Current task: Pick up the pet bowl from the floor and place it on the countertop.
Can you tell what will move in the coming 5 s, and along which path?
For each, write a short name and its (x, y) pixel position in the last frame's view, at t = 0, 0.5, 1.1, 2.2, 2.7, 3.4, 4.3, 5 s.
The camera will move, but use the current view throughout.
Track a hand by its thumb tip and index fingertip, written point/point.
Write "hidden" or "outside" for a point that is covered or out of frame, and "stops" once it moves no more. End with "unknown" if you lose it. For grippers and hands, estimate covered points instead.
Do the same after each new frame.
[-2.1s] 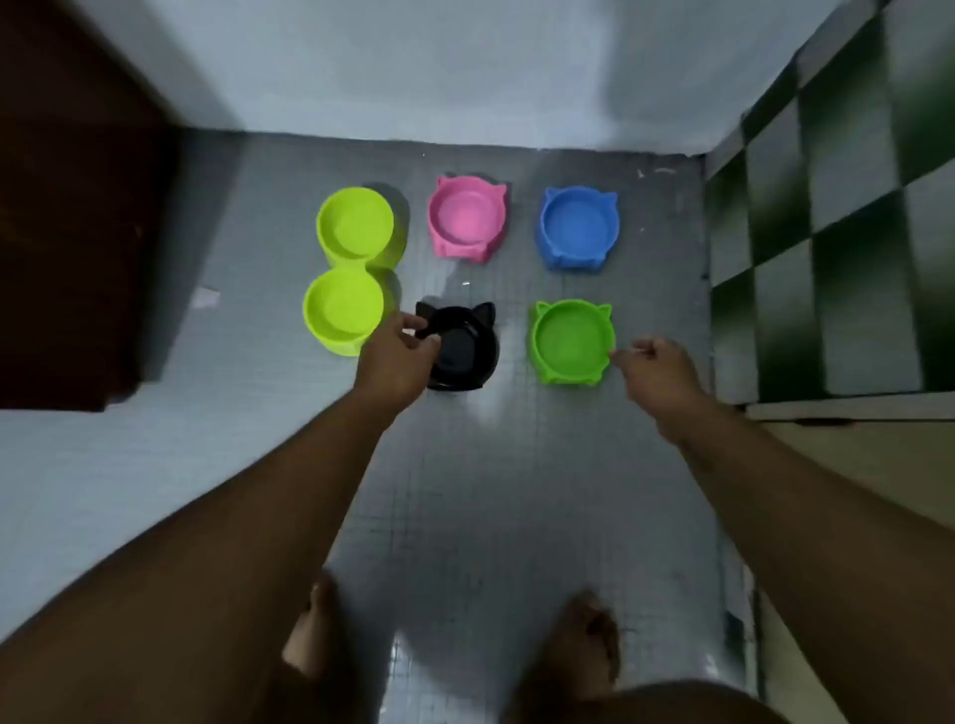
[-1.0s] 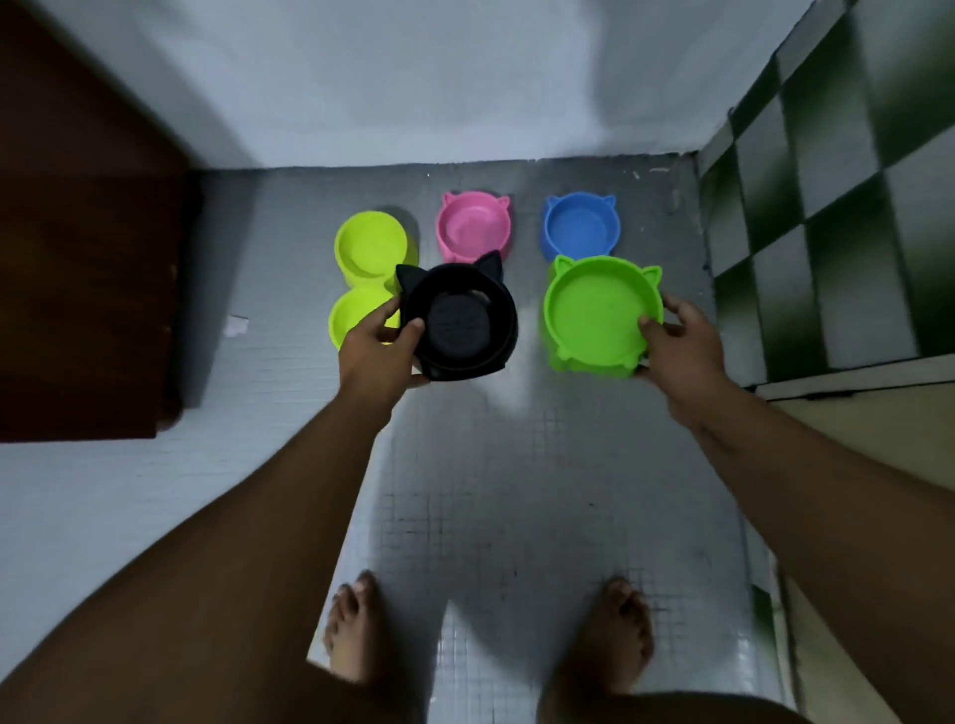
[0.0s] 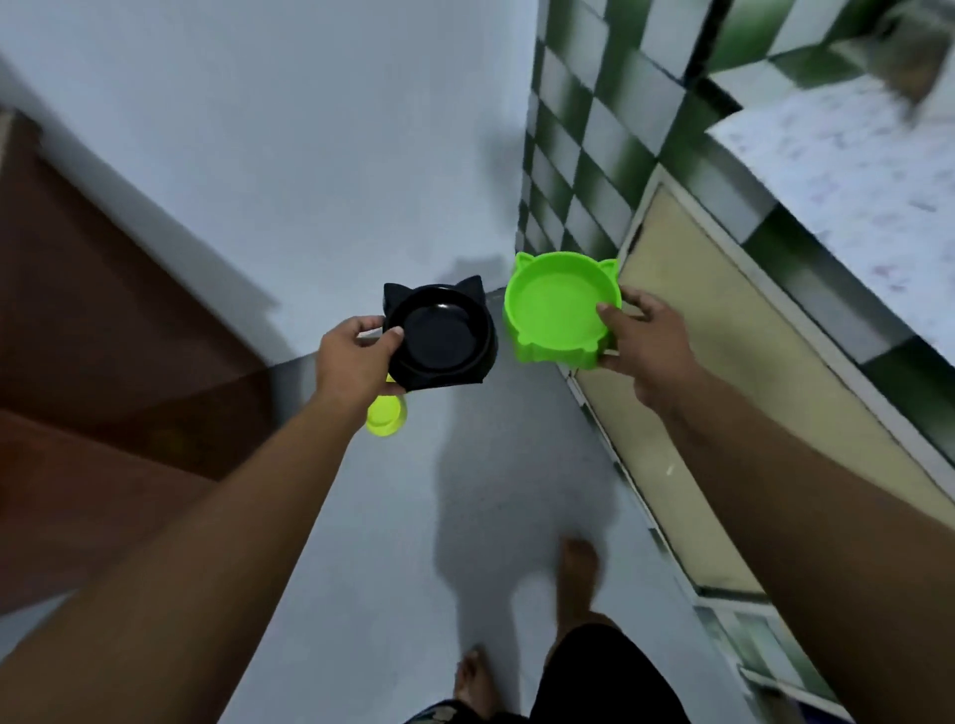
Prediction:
black cat-shaped pet bowl: (440, 334) (677, 401) outside hidden outside outside hidden hidden
green cat-shaped pet bowl: (563, 307) (938, 449) hidden hidden hidden outside hidden hidden
left hand: (400, 330)/(389, 327) (592, 361)/(586, 353) outside outside outside outside outside outside/(881, 694)
right hand: (599, 308)/(609, 293) outside unknown

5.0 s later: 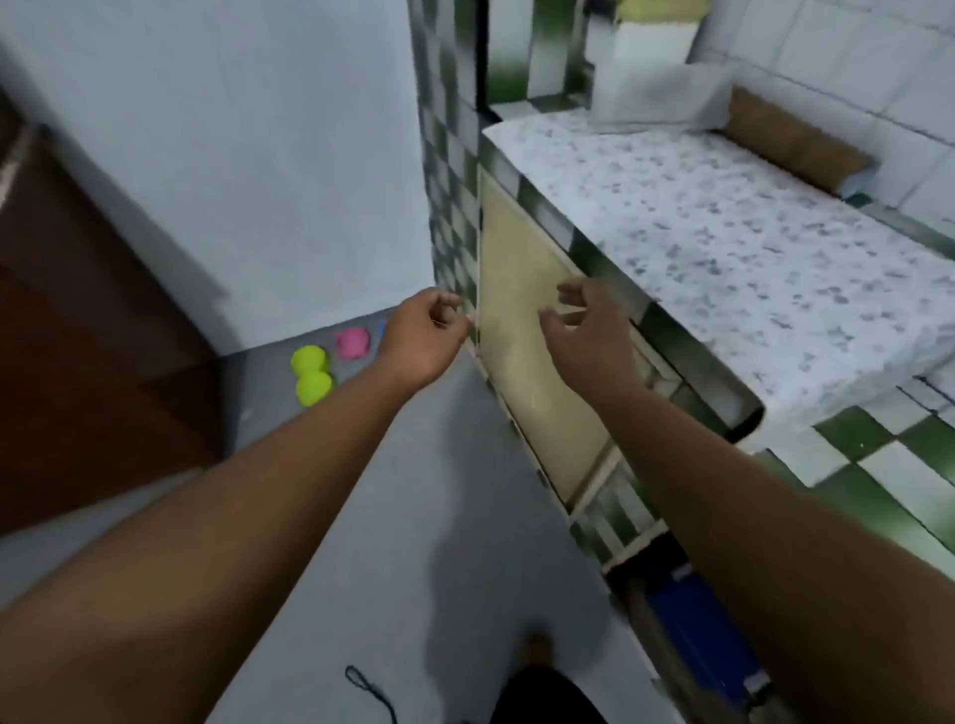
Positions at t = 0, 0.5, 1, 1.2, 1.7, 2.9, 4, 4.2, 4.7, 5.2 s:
pink cat-shaped pet bowl: (352, 342) (352, 342) (352, 342) (352, 342) (352, 342) (349, 322) (312, 223) (317, 221) (352, 246) (562, 263)
blue cat-shaped pet bowl: hidden (394, 327) (394, 327) (394, 327) (394, 327) (393, 308) (389, 207) (400, 204) (463, 249) (709, 318)
left hand: (467, 319)/(458, 310) (310, 293)/(301, 295) (300, 268)/(296, 271) (313, 286)/(312, 289) (342, 340)/(339, 345) (335, 329)/(330, 324) (284, 239)/(279, 228) (286, 237)/(281, 224) (320, 258)/(313, 244) (509, 269)/(503, 243)
right hand: (541, 304)/(557, 287) (407, 257)/(414, 254) (380, 233)/(386, 234) (376, 248)/(381, 250) (399, 321)/(402, 322) (408, 309)/(409, 304) (418, 208)/(416, 200) (431, 207)/(432, 199) (498, 264)/(507, 253) (770, 346)/(772, 328)

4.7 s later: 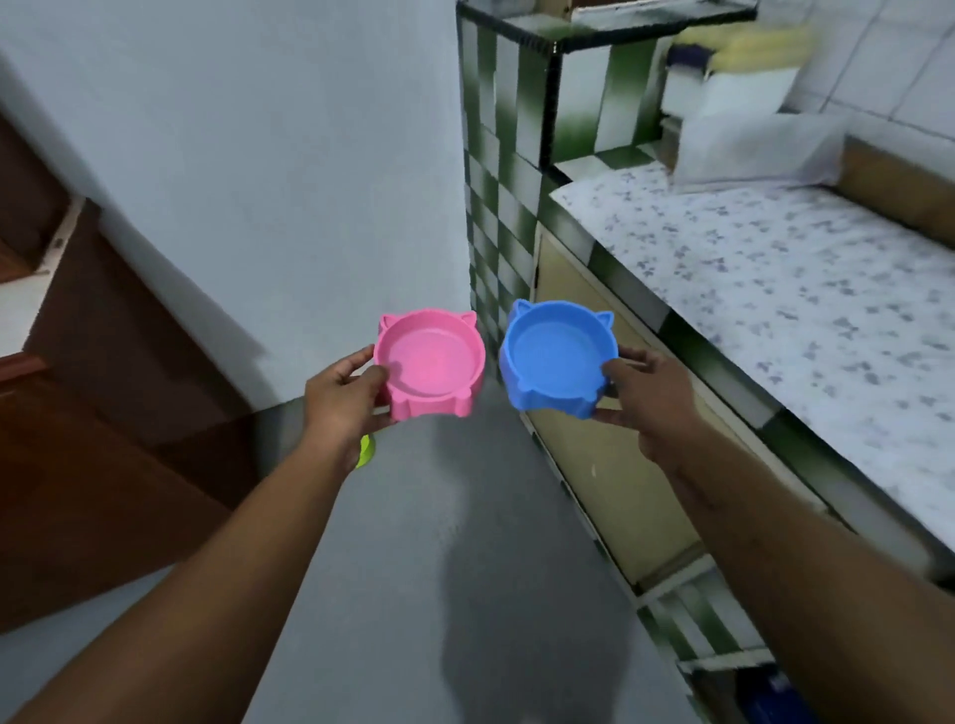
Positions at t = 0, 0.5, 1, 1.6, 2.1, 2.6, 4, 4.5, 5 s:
pink cat-shaped pet bowl: (430, 361) (784, 464) outside outside outside outside outside hidden hidden
blue cat-shaped pet bowl: (558, 357) outside hidden hidden outside outside hidden hidden hidden
left hand: (391, 372)/(381, 353) (658, 427)/(639, 384) outside outside outside outside (744, 690)/(731, 671) (452, 529)/(443, 527) (334, 421)/(334, 425)
right hand: (601, 375)/(607, 356) outside unknown

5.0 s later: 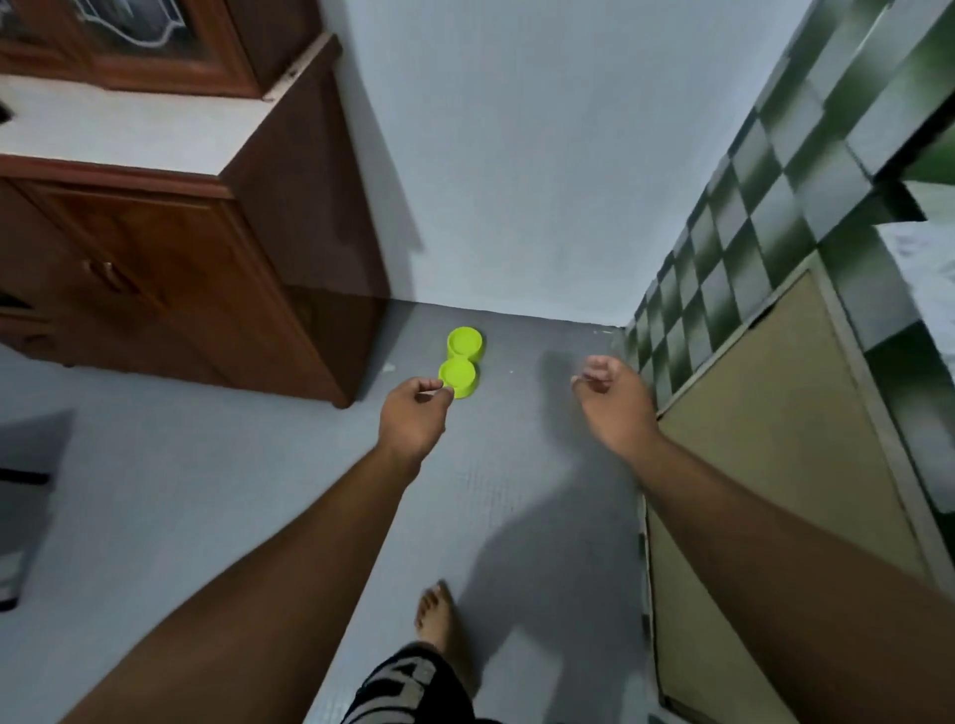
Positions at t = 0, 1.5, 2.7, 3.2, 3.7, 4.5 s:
lime double pet bowl: (461, 361) (462, 357) (492, 213) (526, 194) (633, 320) outside
left hand: (449, 387)/(447, 390) (452, 380)/(436, 390) (432, 227)/(430, 226) (445, 182)/(451, 174) (525, 266)/(540, 246) outside
right hand: (574, 377)/(584, 365) (467, 334)/(477, 325) (547, 205)/(550, 210) (614, 208)/(620, 206) (771, 374)/(769, 367) unknown

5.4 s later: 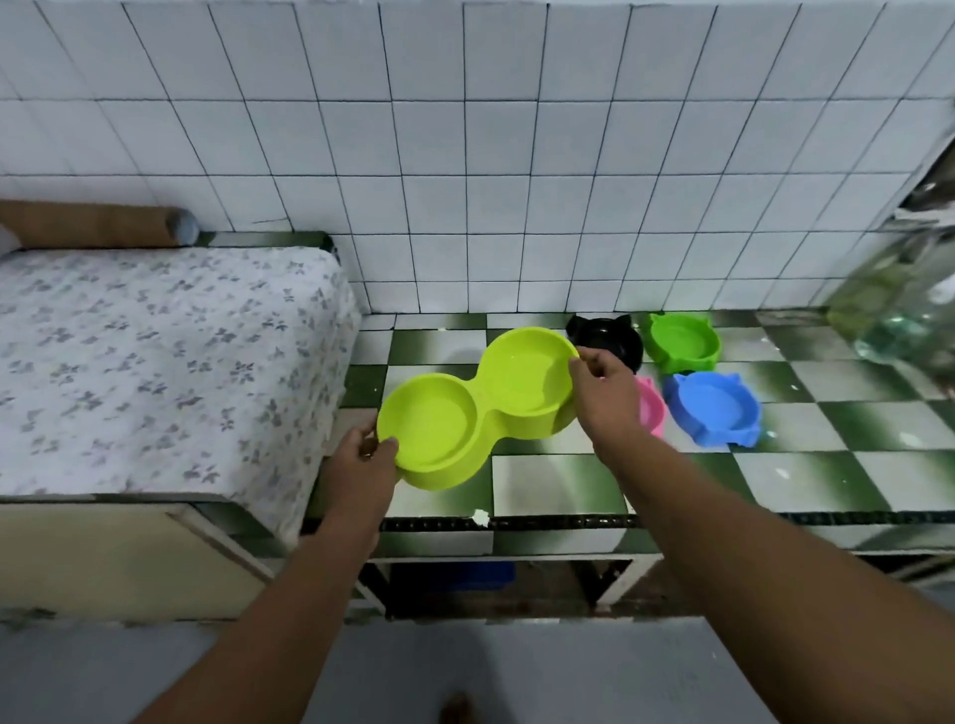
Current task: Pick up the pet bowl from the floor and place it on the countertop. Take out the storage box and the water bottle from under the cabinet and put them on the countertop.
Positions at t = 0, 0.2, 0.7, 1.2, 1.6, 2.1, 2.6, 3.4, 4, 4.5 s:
lime double pet bowl: (480, 405) (485, 383) (519, 376) (517, 383) (523, 383) (526, 379) (524, 387) stops
blue storage box with handle: (455, 575) (455, 575) (455, 575) (455, 575) (455, 575) (455, 575) (455, 575) (455, 575) (455, 575) (466, 555)
left hand: (390, 439)/(386, 421) (404, 423)/(398, 407) (486, 430)/(469, 420) (521, 443)/(509, 440) (531, 441)/(515, 437) (526, 443)/(510, 440) (521, 428)/(490, 430) (469, 593)/(470, 599) (434, 550)/(423, 538) (424, 548)/(416, 537)
right hand: (575, 360)/(570, 351) (566, 335)/(566, 338) (561, 323)/(559, 322) (536, 344)/(530, 322) (539, 351)/(537, 321) (539, 345)/(545, 318) (555, 372)/(560, 347) (554, 600)/(551, 595) (508, 562)/(516, 556) (506, 560)/(505, 546)

